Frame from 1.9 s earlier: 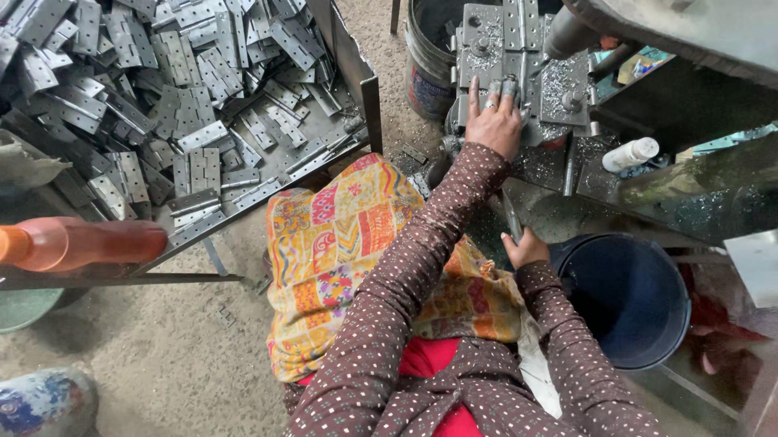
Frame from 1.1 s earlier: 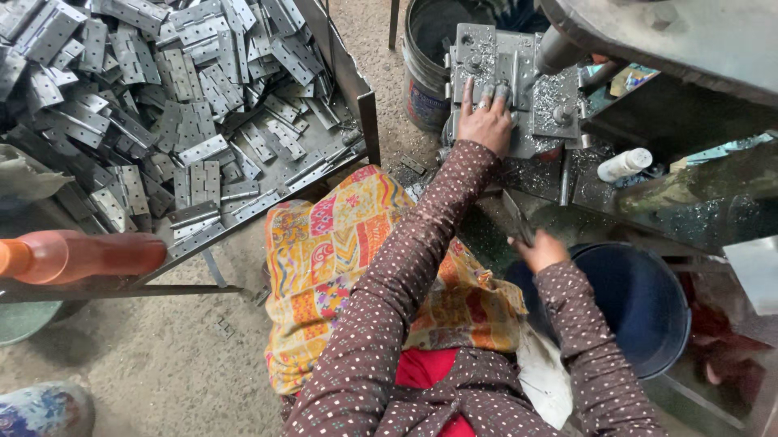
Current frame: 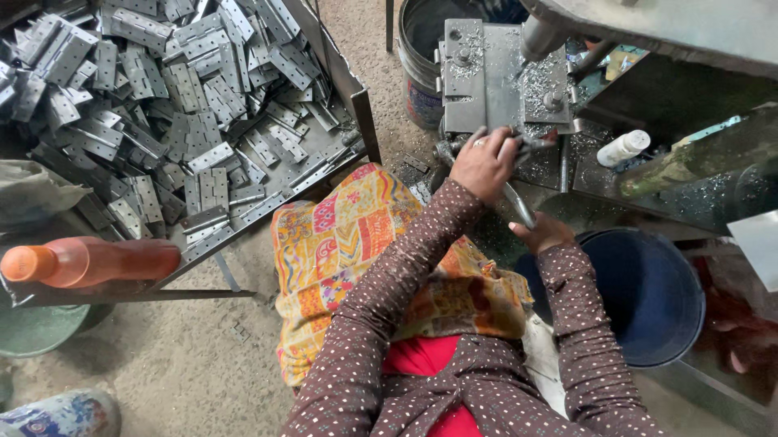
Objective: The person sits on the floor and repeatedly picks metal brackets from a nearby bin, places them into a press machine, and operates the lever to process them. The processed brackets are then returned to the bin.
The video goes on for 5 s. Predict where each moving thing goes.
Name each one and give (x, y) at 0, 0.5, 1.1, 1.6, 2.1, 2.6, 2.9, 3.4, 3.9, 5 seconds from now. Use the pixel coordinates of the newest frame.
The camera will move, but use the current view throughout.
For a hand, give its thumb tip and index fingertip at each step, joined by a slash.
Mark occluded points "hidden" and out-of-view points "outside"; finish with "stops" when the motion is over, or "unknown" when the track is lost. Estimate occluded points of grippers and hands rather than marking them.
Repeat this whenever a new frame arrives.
steel hinge bracket: (530, 142) (502, 102) (500, 94) (506, 91) (507, 79) (506, 59) (500, 50) (507, 58) stops
steel hinge bracket: (214, 191) (214, 191) (214, 191) (214, 191) (214, 191) (214, 191) (214, 191) (214, 191) (189, 183) (429, 98)
left hand: (513, 152)/(514, 137) (491, 118)/(487, 87) (499, 125)/(495, 104) (500, 125)/(501, 112) (502, 119)/(502, 109) (500, 113)/(500, 109) (501, 105)/(504, 101) (487, 117)/(491, 88) (227, 181)/(206, 169) (437, 112)/(435, 82)
right hand: (512, 227)/(530, 225) (510, 227)/(535, 227) (508, 231)/(525, 229) (513, 233)/(537, 235) (504, 232)/(523, 235) (498, 230)/(513, 232) (508, 230)/(528, 232) (506, 221)/(528, 219) (525, 230)/(550, 243) (520, 224)/(542, 224)

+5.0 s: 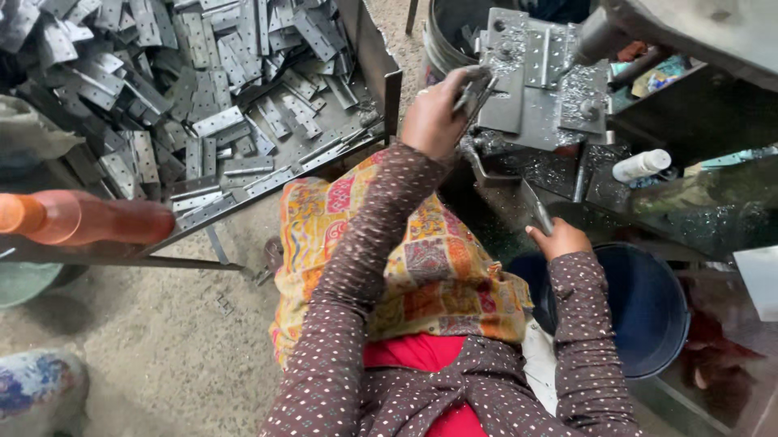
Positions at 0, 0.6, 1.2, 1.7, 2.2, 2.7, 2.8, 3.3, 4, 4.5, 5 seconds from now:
steel press lever: (539, 210) (531, 211) (510, 223) (522, 213) (526, 213) (515, 218) (524, 215) (512, 222) (524, 209) stops
steel hinge bracket: (545, 57) (545, 57) (529, 43) (533, 30) hidden hidden hidden hidden hidden hidden hidden
steel hinge bracket: (475, 92) (540, 115) (528, 101) (532, 84) (534, 77) (538, 68) (539, 70) (536, 59) (567, 132) (520, 108) (531, 98)
left hand: (465, 107)/(468, 76) (538, 149)/(524, 112) (523, 130)/(519, 99) (522, 114)/(523, 96) (520, 116)/(515, 111) (523, 113)/(522, 111) (522, 113)/(517, 113) (523, 106)/(518, 106) (537, 134)/(537, 124) (511, 131)/(486, 104) (523, 133)/(519, 106)
right hand: (529, 229)/(551, 230) (523, 231)/(543, 235) (506, 236)/(521, 238) (515, 233)/(536, 231) (518, 236)/(539, 237) (507, 235)/(526, 235) (515, 236)/(533, 239) (505, 239)/(519, 242) (517, 231)/(534, 233) stops

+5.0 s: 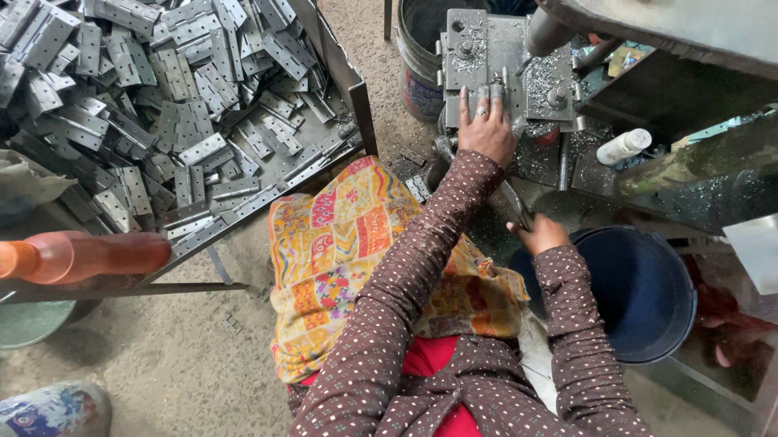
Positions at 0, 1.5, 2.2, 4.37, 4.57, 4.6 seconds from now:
steel press lever: (517, 206) (507, 206) (507, 209) hidden (528, 196) (530, 197)
steel hinge bracket: (504, 93) (508, 67) (506, 57) hidden (517, 47) (517, 47)
steel hinge bracket: (190, 186) (190, 186) (190, 186) (188, 190) (227, 146) (250, 141)
left hand: (506, 128)/(499, 102) (498, 111)/(497, 97) (498, 109)/(494, 97) (209, 174)/(203, 172) (274, 151)/(250, 136) (281, 140)/(268, 128)
right hand: (509, 227)/(532, 227) (498, 227)/(515, 226) (499, 227)/(515, 230) (475, 216)/(502, 221) (517, 224)/(542, 225) (522, 224)/(547, 223)

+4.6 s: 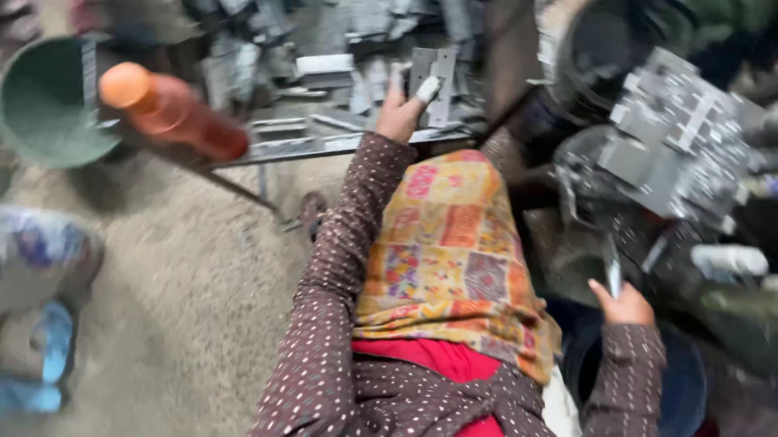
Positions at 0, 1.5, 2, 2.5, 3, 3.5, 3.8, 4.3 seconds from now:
steel press lever: (611, 263) (578, 272) (578, 271) (579, 270) (595, 269) (587, 269) (602, 274) (601, 274)
steel hinge bracket: (694, 121) (696, 113) (700, 97) hidden hidden hidden hidden hidden
steel hinge bracket: (432, 79) (699, 173) (699, 157) (703, 142) (714, 133) (716, 136) (693, 195) (709, 253)
left hand: (430, 90)/(422, 71) (647, 196)/(651, 177) (645, 184)/(650, 169) (655, 169)/(654, 156) (658, 170)/(662, 155) (659, 171)/(657, 160) (623, 235)/(646, 209) (647, 240)/(653, 227)
right hand: (592, 284)/(612, 295) (563, 283)/(575, 289) (562, 284)/(580, 288) (569, 283)/(586, 291) (578, 289)/(595, 296) (572, 285)/(585, 296) (586, 287)/(603, 299) (586, 286)/(603, 295)

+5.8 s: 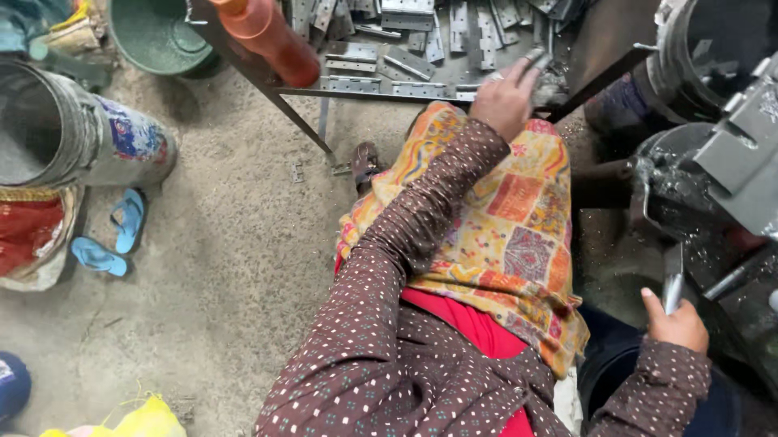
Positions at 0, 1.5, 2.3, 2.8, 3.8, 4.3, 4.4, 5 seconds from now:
steel press lever: (672, 277) (674, 266) (651, 261) (656, 261) (617, 259) (633, 256) (632, 256) (616, 265)
steel hinge bracket: (407, 64) (444, 32) outside outside outside outside outside outside
shiny folded hinge bracket: (407, 5) (379, 26) (390, 44) stops
left hand: (525, 90)/(534, 63) (434, 63)/(428, 30) (735, 173)/(776, 118) (695, 164)/(714, 138) (724, 186)/(729, 171) (734, 169)/(740, 155) (733, 171)/(745, 156) (719, 176)/(722, 167)
right hand: (645, 291)/(662, 314) (643, 276)/(654, 293) (630, 276)/(652, 287) (632, 274)/(650, 292) (599, 269)/(616, 276) (609, 271)/(626, 278) (610, 271)/(624, 279) (598, 271)/(617, 277)

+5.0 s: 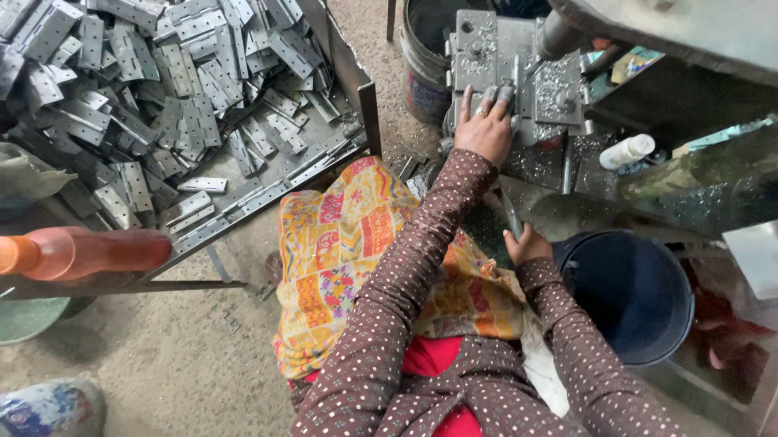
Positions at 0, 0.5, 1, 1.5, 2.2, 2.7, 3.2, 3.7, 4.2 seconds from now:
steel press lever: (511, 214) (505, 210) (508, 207) (518, 199) (523, 197) (517, 197) (520, 197) (516, 200) (507, 206)
steel hinge bracket: (515, 83) (510, 76) (507, 58) (513, 47) (518, 117) (503, 107) (513, 105) (508, 92) (505, 89)
left hand: (503, 121)/(502, 112) (502, 123)/(500, 116) (501, 98)/(501, 89) (505, 98)/(501, 99) (512, 148)/(511, 133) (506, 115)/(490, 102) (512, 121)/(492, 97) (503, 120)/(502, 99) (502, 119)/(500, 104)
right hand: (502, 228)/(519, 222) (501, 229)/(517, 226) (504, 224)/(522, 221) (512, 227)/(530, 224) (516, 217)/(540, 217) (512, 221)/(534, 217) (513, 220)/(534, 221) (511, 223)/(533, 223) (504, 223)/(525, 225)

